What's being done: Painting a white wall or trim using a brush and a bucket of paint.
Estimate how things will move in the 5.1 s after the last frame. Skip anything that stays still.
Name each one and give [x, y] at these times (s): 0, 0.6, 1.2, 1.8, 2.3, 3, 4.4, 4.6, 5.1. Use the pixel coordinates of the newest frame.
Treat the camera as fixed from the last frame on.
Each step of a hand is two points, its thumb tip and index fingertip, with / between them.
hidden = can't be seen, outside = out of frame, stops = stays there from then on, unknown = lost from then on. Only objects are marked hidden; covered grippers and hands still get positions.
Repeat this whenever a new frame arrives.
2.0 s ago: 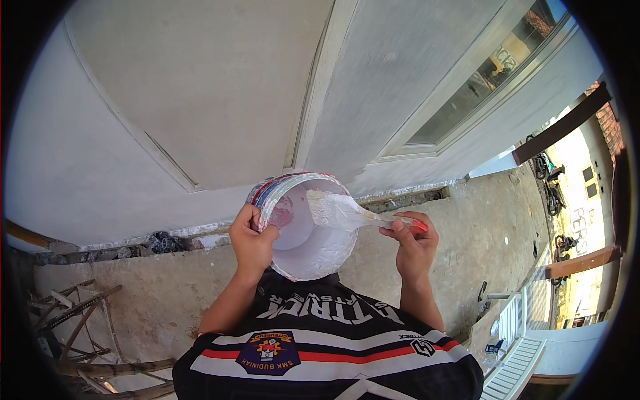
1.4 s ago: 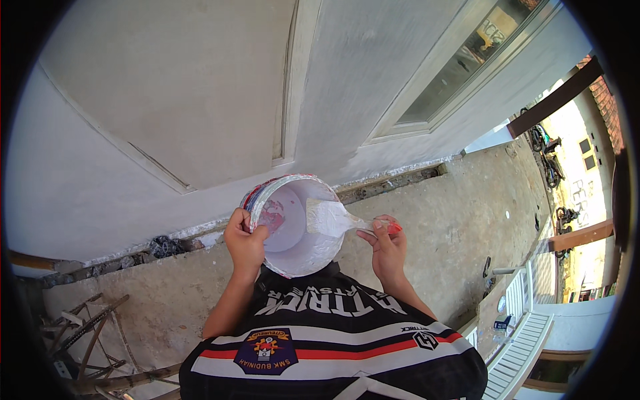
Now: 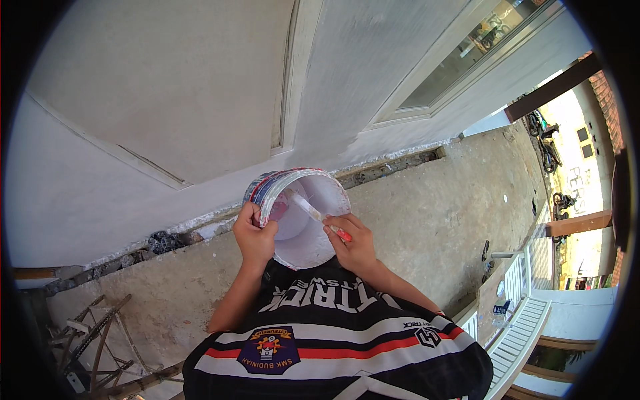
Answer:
white plastic paint bucket: [298, 218] [296, 217] [293, 218] [282, 220] [263, 216] [261, 206] [303, 184] [327, 177] [351, 173]
paintbrush with red-tipped handle: [314, 213] [310, 215] [307, 213] [291, 222] [273, 219] [283, 199] [345, 170] [367, 166] [394, 154]
left hand: [271, 222]/[259, 223] [268, 223]/[256, 225] [264, 226]/[250, 227] [245, 229]/[232, 229] [230, 227]/[215, 226] [229, 207]/[216, 204] [262, 191]/[251, 192] [289, 185]/[277, 185] [316, 183]/[304, 184]
right hand: [328, 231]/[327, 223] [324, 231]/[322, 224] [319, 231]/[318, 224] [302, 241]/[301, 234] [285, 233]/[283, 225] [308, 206]/[308, 200] [380, 167]/[373, 164] [398, 161]/[393, 159] [419, 147]/[412, 144]

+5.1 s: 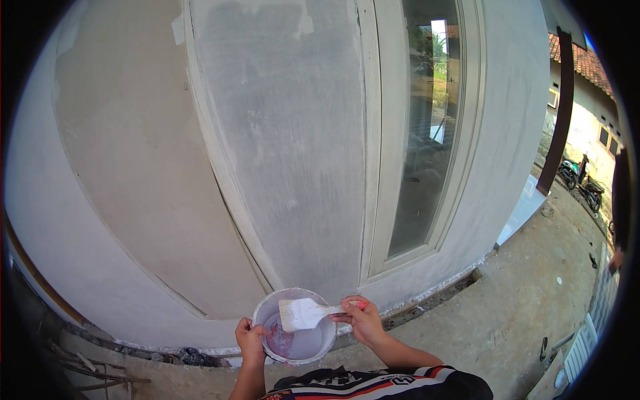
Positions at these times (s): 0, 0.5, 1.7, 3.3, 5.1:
white plastic paint bucket: [294, 326] [282, 307] [239, 250] [197, 291] hidden
paintbrush with red-tipped handle: [320, 312] [303, 266] outside outside outside
left hand: [264, 331]/[252, 330] [243, 304]/[235, 302] [193, 267]/[202, 254] [185, 339]/[185, 340] [185, 350]/[181, 349]
right hand: [346, 303]/[343, 301] [333, 245]/[328, 246] outside outside outside

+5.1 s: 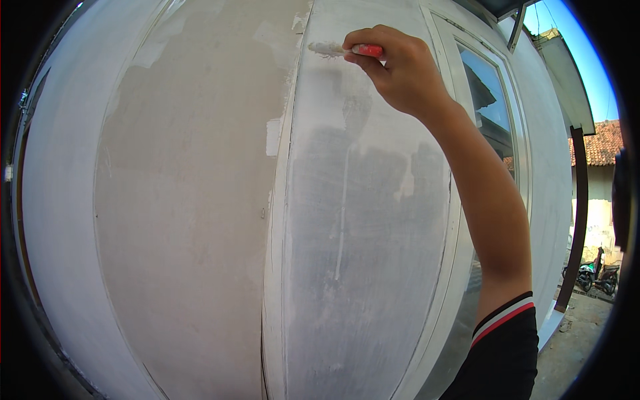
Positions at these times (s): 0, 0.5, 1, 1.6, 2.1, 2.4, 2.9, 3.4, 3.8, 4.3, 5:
paintbrush with red-tipped handle: [342, 50] [349, 90] [358, 196] [350, 346] [360, 114] [335, 62] [342, 243] [340, 128] [313, 56] [307, 229] [330, 54]
right hand: [354, 57]/[350, 47] [366, 104]/[363, 93] [371, 239]/[371, 233] [360, 375]/[357, 373] [357, 106]/[361, 99] [344, 65]/[344, 64] [357, 277]/[354, 276] [337, 105]/[345, 98] [322, 61]/[320, 55] [321, 246]/[316, 242] [327, 46]/[333, 41]

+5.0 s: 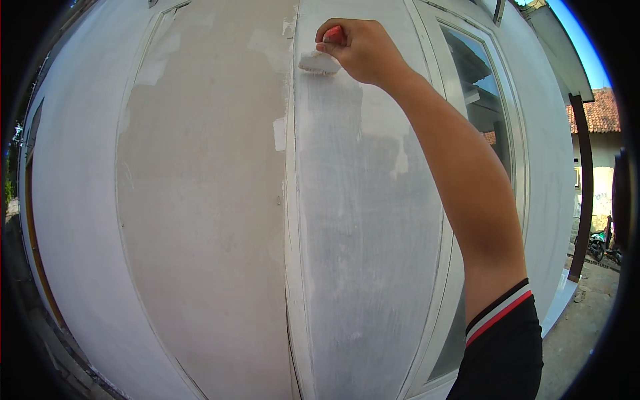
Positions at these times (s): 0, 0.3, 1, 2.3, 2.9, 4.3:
paintbrush with red-tipped handle: [324, 54] [335, 111] [343, 145] [350, 153] [369, 145] [376, 175]
right hand: [321, 48]/[325, 42] [344, 129]/[337, 125] [345, 121]/[350, 119] [356, 129]/[359, 129] [379, 174]/[376, 171] [382, 208]/[380, 206]

